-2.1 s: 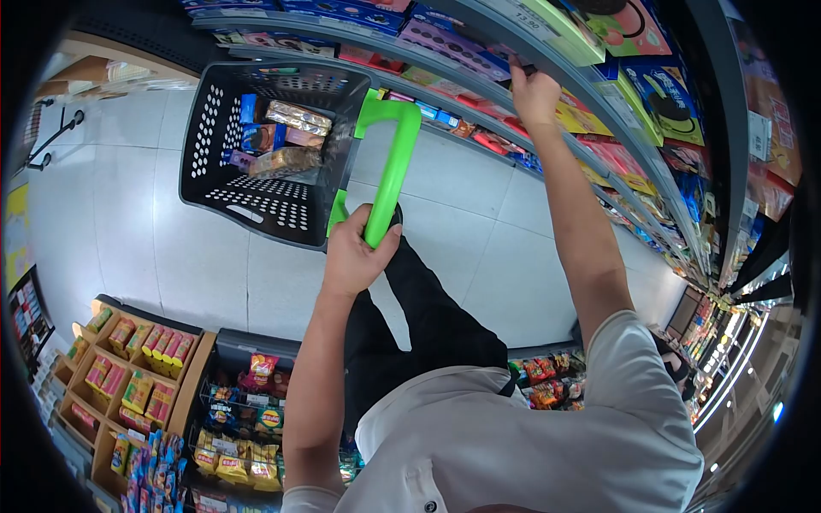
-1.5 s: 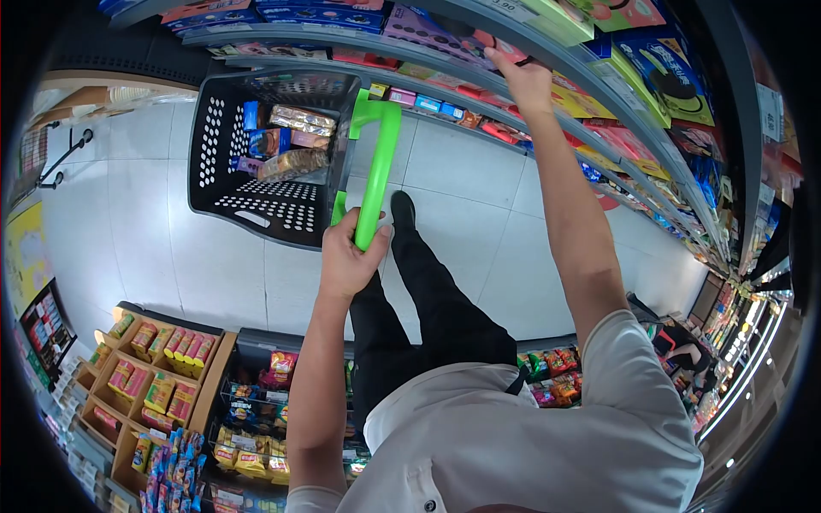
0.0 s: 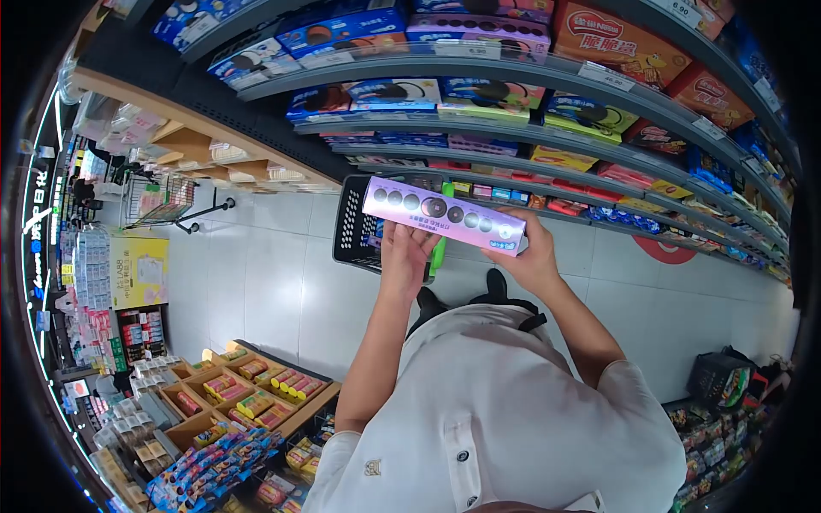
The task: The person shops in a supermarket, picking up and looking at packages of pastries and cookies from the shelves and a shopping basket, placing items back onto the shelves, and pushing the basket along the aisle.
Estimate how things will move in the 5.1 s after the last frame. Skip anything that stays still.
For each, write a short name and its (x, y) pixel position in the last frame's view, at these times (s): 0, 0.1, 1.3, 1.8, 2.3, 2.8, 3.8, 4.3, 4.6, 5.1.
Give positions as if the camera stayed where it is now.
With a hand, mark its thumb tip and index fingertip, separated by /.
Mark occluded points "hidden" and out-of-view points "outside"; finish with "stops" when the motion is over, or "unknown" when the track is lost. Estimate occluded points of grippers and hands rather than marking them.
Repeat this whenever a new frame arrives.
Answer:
black shopping basket with green handle: (372, 233) (372, 233) (372, 233) (372, 233) (372, 233) (372, 233) (377, 223) (381, 223) (383, 221) (388, 220)
blue, pink and purple Oreo box: (444, 215) (431, 219) (427, 222) (441, 213) (436, 218) (449, 261) (477, 151) (480, 146) (479, 140) (480, 139)
left hand: (399, 220)/(406, 200) (386, 224)/(394, 203) (368, 198)/(379, 188) (441, 236)/(367, 179) (416, 229)/(383, 189) (418, 266)/(405, 232) (447, 250)/(436, 231) stops
right hand: (485, 250)/(504, 212) (472, 256)/(491, 218) (481, 257)/(493, 213) (499, 222)/(477, 206) (495, 229)/(478, 216) (496, 259)/(497, 236) (492, 166)/(494, 145) (490, 160)/(494, 141) (490, 153)/(497, 138) (491, 145)/(502, 140)

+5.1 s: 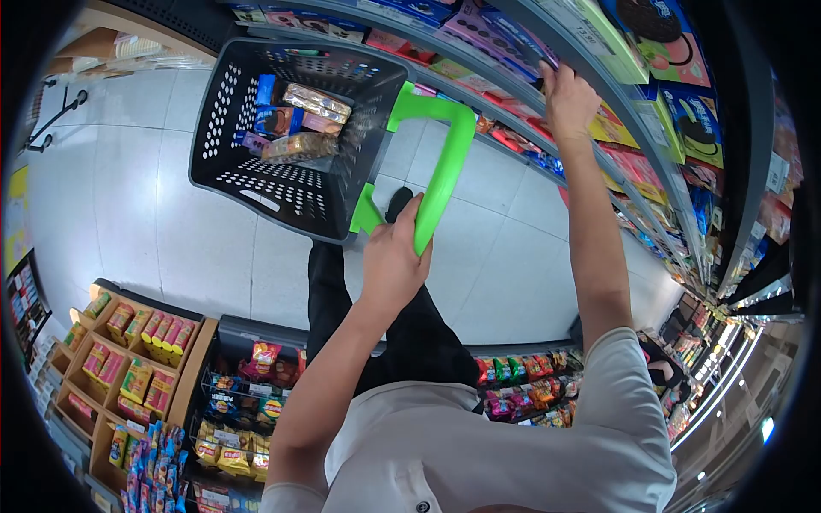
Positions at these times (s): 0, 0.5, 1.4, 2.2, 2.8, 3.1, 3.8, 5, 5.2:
black shopping basket with green handle: (301, 139) (325, 130) (266, 140) stops
blue, pink and purple Oreo box: (523, 45) (525, 45) (522, 51) (548, 68) (537, 66) (533, 63) (517, 54) (514, 57) (508, 46)
left hand: (425, 236)/(418, 195) (433, 239)/(420, 193) (524, 58)/(522, 34) (530, 57)/(520, 31) (526, 54)/(517, 22) (526, 44)/(517, 19) (517, 42)/(510, 26) (509, 36)/(492, 25) (504, 48)/(482, 16)
right hand: (541, 65)/(560, 67) (545, 67)/(559, 68) (560, 85)/(558, 76) (577, 122)/(597, 107) (560, 105)/(569, 95) (582, 101)/(582, 92) (559, 87)/(558, 82) (542, 83)/(555, 72) (546, 105)/(567, 93)

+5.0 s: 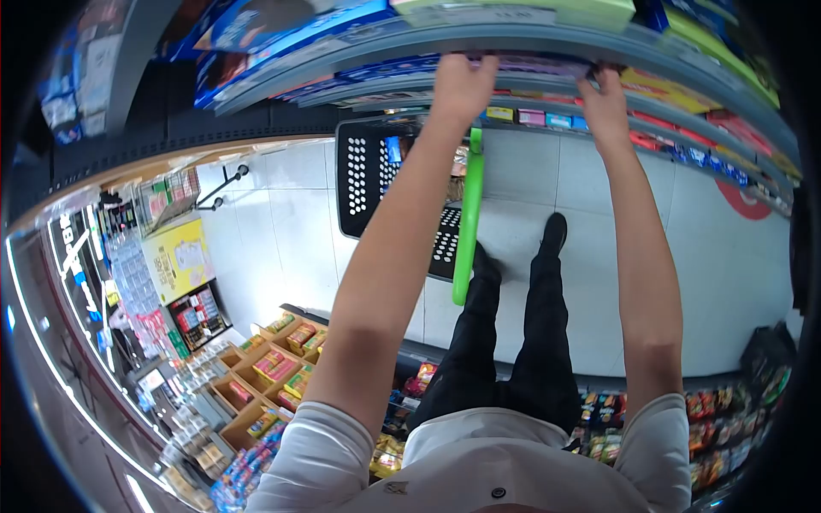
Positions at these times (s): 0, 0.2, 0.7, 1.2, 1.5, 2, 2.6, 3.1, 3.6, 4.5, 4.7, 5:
black shopping basket with green handle: (400, 192) (400, 192) (357, 211) (348, 215) (352, 213) (342, 225) stops
left hand: (496, 55)/(482, 51) (484, 77)/(455, 54) (477, 276)/(463, 243) (468, 289)/(460, 257) (257, 348)/(240, 299) (147, 470)/(109, 459) (147, 461)/(124, 445) (341, 342)/(337, 327) (380, 352)/(383, 348) (384, 351)/(388, 346) (375, 340)/(379, 333) (377, 313)/(381, 300)
right hand: (581, 77)/(593, 54) (591, 103)/(612, 74) (420, 203)/(419, 177) (430, 194)/(437, 189) (432, 206)/(445, 200) (417, 204)/(428, 197) (407, 203)/(420, 200) (407, 203)/(418, 196) (406, 204)/(417, 196) (417, 202)/(429, 195) (414, 205)/(428, 200) (408, 212)/(424, 207)

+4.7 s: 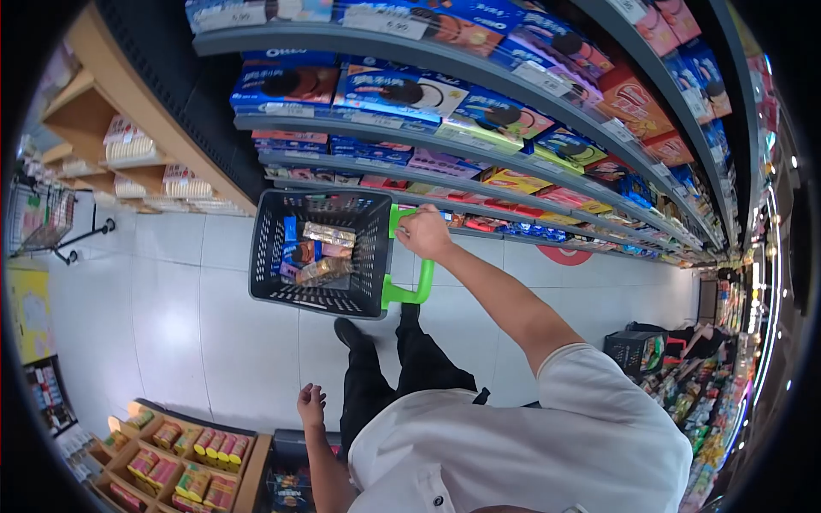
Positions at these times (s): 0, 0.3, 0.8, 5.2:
black shopping basket with green handle: (323, 253) (330, 251) (329, 250) (405, 277)
left hand: (316, 386)/(312, 383) (341, 339)/(335, 333) (421, 312)/(410, 297) unknown
right hand: (398, 234)/(406, 233) (399, 237)/(407, 235) (402, 243)/(409, 240) (465, 312)/(469, 302)

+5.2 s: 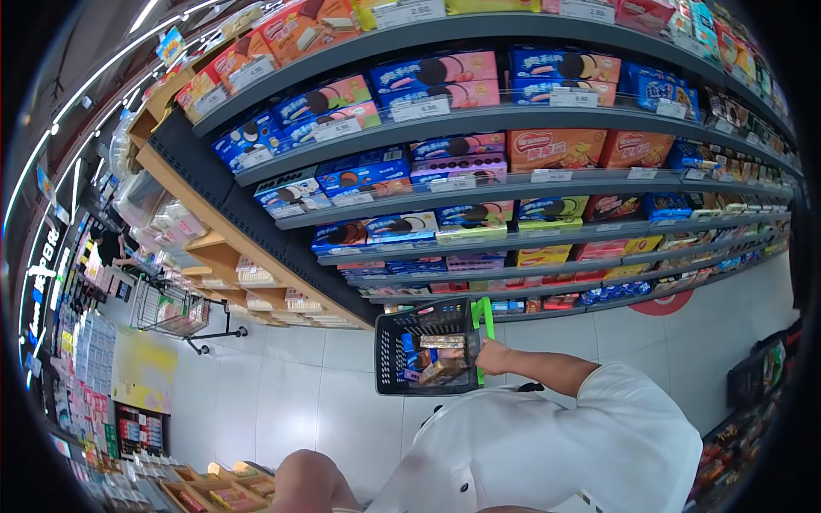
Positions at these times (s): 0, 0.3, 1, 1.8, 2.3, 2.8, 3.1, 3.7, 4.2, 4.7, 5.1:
black shopping basket with green handle: (430, 348) (438, 347) (438, 351) (459, 344) (466, 345) (477, 345) (485, 347) stops
left hand: outside outside (362, 405)/(337, 385) (436, 464)/(439, 467) (432, 432)/(424, 431) (436, 448)/(429, 439) (435, 445)/(429, 440) (446, 346)/(444, 346) (652, 356)/(648, 358) (631, 374)/(628, 368) (451, 344)/(447, 349)
right hand: (485, 372)/(489, 364) (496, 370)/(499, 364) (500, 369)/(505, 363) (526, 340)/(525, 328) (533, 321)/(542, 293) (546, 320)/(555, 290) (556, 318)/(562, 287) (561, 312)/(566, 283) stops

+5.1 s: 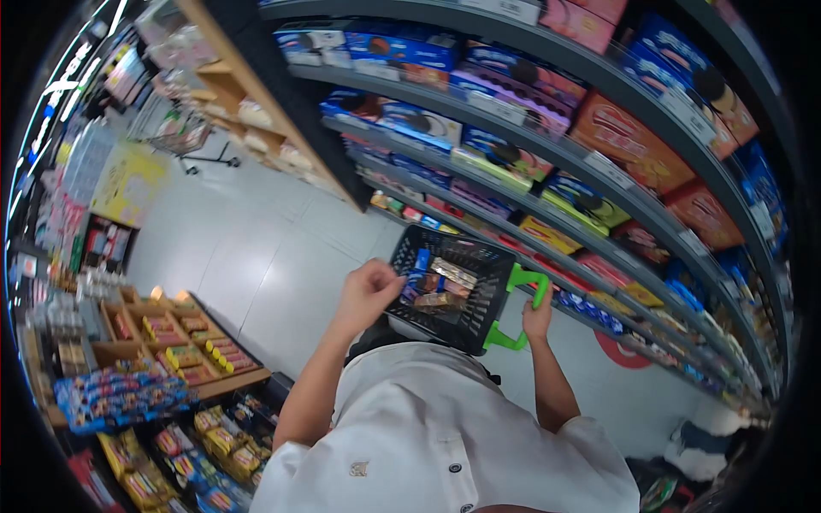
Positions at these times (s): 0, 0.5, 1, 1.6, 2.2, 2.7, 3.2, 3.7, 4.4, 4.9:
slim blue and lilac cookie box: hidden (406, 289) (406, 289) (406, 289) (406, 289) (406, 289) (406, 289) (406, 289) (401, 286) (423, 273)
left hand: (398, 282)/(390, 284) (322, 331)/(319, 332) (308, 303)/(303, 303) (307, 303)/(302, 305) (307, 311)/(303, 314) (309, 304)/(304, 306) (307, 305)/(302, 309) (319, 304)/(313, 312) (376, 341)/(374, 330) (372, 337)/(368, 328)
right hand: (533, 304)/(554, 282) (522, 312)/(534, 309) (522, 182)/(546, 162) (512, 84)/(532, 57) (521, 66)/(541, 43) (530, 62)/(547, 40) (521, 76)/(537, 51) (457, 251)/(466, 244) (397, 290)/(401, 280) (436, 262)/(448, 260)

